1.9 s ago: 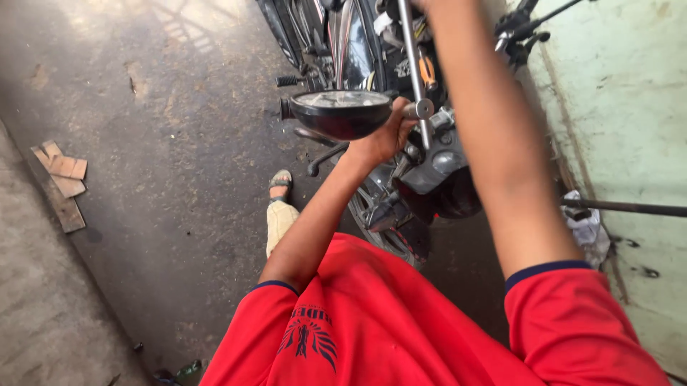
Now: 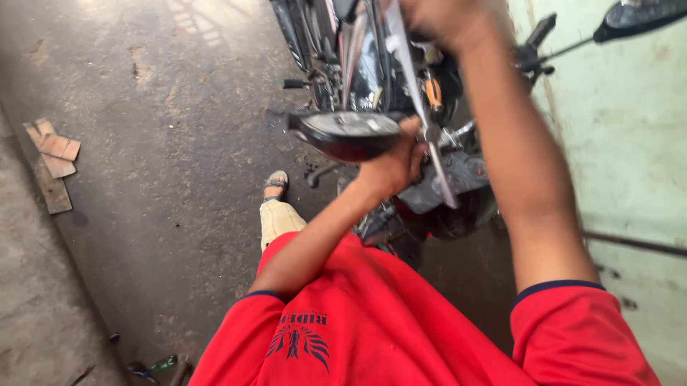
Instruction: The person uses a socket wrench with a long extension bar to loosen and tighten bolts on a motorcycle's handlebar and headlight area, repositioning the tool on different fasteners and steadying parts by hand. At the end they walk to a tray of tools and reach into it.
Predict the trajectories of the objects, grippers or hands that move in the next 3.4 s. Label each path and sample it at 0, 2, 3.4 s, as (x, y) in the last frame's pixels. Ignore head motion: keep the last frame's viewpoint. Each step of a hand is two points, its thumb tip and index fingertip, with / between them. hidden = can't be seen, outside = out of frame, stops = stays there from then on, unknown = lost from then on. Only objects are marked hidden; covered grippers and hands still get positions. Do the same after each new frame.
long steel sliding T-handle bar: (419, 96) (448, 158) (440, 168)
chrome extension bar with socket: (423, 137) (439, 154) (434, 146)
motorcycle handlebar with mirrors and gauges: (449, 139) (449, 146) (443, 159)
left hand: (422, 144)/(421, 121) (442, 161)/(445, 140) (439, 160)/(441, 132)
right hand: outside/(363, 6) (431, 83)/(429, 97) (427, 87)/(426, 90)

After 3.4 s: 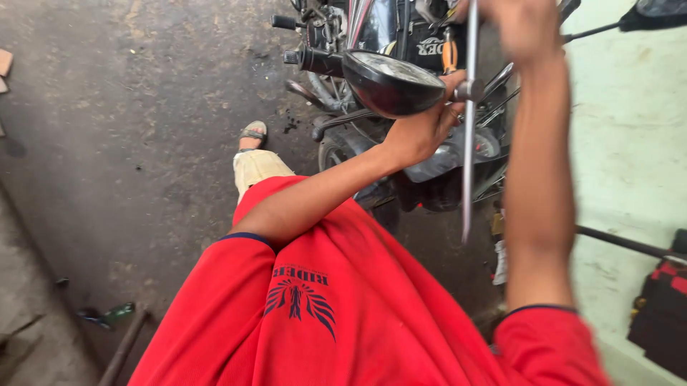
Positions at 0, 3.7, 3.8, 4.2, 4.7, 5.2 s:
long steel sliding T-handle bar: (470, 113) hidden (618, 167) (474, 251) (491, 252) (518, 254)
chrome extension bar with socket: (459, 92) (501, 113) (493, 145) (490, 209) (483, 192) (420, 183)
motorcycle handlebar with mirrors and gauges: (467, 107) (458, 81) stops
left hand: (462, 108)/(470, 77) (574, 164)/(558, 139) (544, 222)/(544, 189) (452, 269)/(468, 255) (486, 298)/(492, 244) (436, 251)/(402, 235)

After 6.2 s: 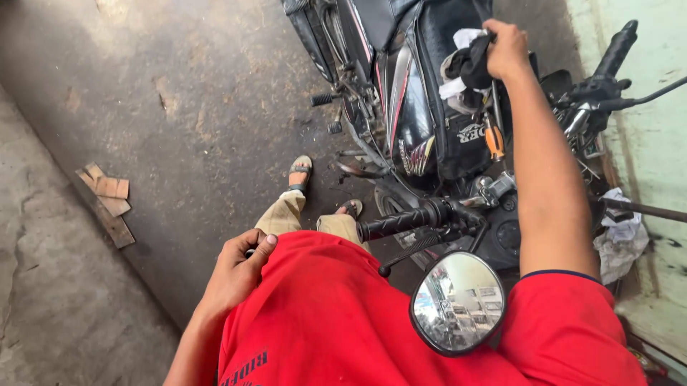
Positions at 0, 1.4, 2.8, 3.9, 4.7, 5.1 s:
chrome extension bar with socket: (250, 252) hidden (531, 220) (560, 212) hidden hidden
motorcycle handlebar with mirrors and gauges: (496, 190) (501, 201) (526, 169) (520, 174) (530, 174) (522, 170)
left hand: (273, 236)/(265, 259) (341, 255)/(332, 257) (410, 251)/(418, 215) (409, 249)/(419, 217) (413, 253)/(427, 221) (411, 257)/(425, 226)

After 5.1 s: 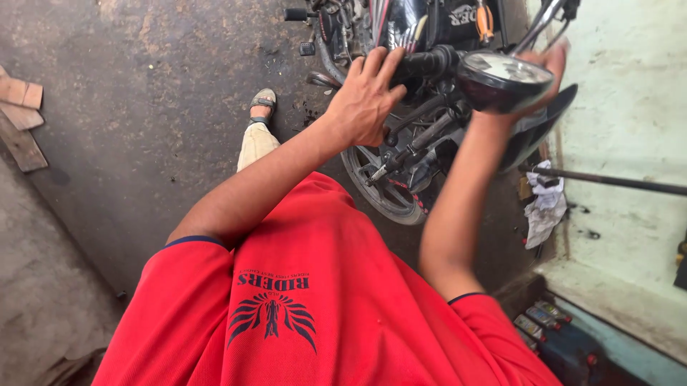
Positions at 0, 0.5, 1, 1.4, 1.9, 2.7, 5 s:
motorcycle handlebar with mirrors and gauges: (488, 80) (495, 89) (494, 87) (496, 86) (496, 75) (492, 69) (504, 89)
left hand: (378, 132)/(396, 90) (377, 132)/(393, 90) (380, 133)/(400, 88) (382, 133)/(401, 91) (379, 140)/(397, 96) (377, 128)/(389, 92) (390, 118)/(399, 80)
right hand: (567, 58)/(542, 80) (576, 49)/(546, 77) (616, 65)/(578, 47) (596, 67)/(564, 68) (594, 67)/(565, 53) (597, 65)/(560, 61) unknown

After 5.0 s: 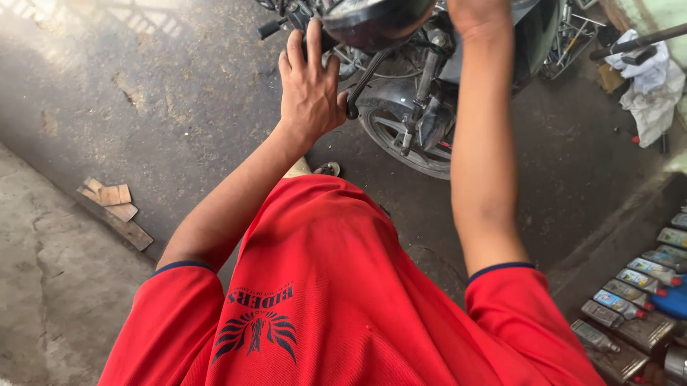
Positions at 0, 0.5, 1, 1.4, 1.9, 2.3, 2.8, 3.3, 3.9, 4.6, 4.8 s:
chrome extension bar with socket: hidden hidden hidden (444, 2) (437, 2) outside (410, 15) hidden hidden hidden (405, 5)
motorcycle handlebar with mirrors and gauges: (445, 11) (438, 18) (441, 16) (470, 9) (452, 18) (438, 12) (434, 7) (444, 1) (425, 21) outside outside
left hand: (341, 97)/(329, 57) (339, 98)/(325, 61) (342, 103)/(330, 62) (342, 94)/(328, 67) (326, 93)/(317, 49) (330, 59)/(296, 59) (317, 49)/(283, 45) (322, 61)/(283, 65) (325, 74)/(290, 75) (319, 67)/(289, 73) (332, 74)/(298, 64)

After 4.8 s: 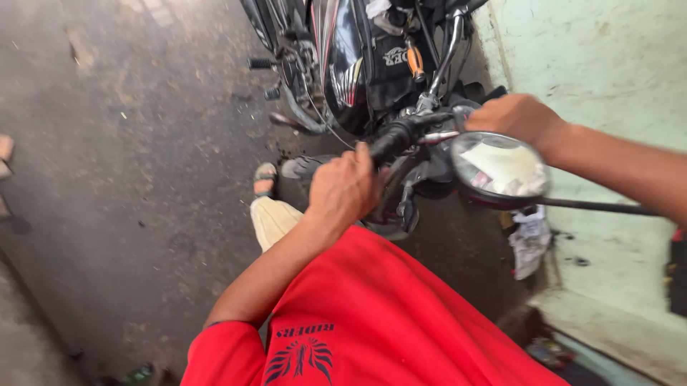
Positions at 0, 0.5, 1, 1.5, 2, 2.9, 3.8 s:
chrome extension bar with socket: (449, 135) (453, 142) (488, 222) (492, 250) (488, 269) (527, 249) (504, 267)
motorcycle handlebar with mirrors and gauges: (425, 107) (424, 115) (452, 181) stops
left hand: (389, 172)/(361, 151) (387, 182)/(363, 147) (322, 202)/(314, 207) (333, 205)/(325, 211) (331, 209)/(321, 210) (482, 230)/(487, 215) (494, 266)/(497, 275)
right hand: (478, 144)/(481, 132) (489, 152)/(481, 144) (506, 229)/(505, 237) (540, 237)/(526, 244) (563, 271)/(530, 270) (556, 245)/(527, 246) (516, 273)/(518, 265)

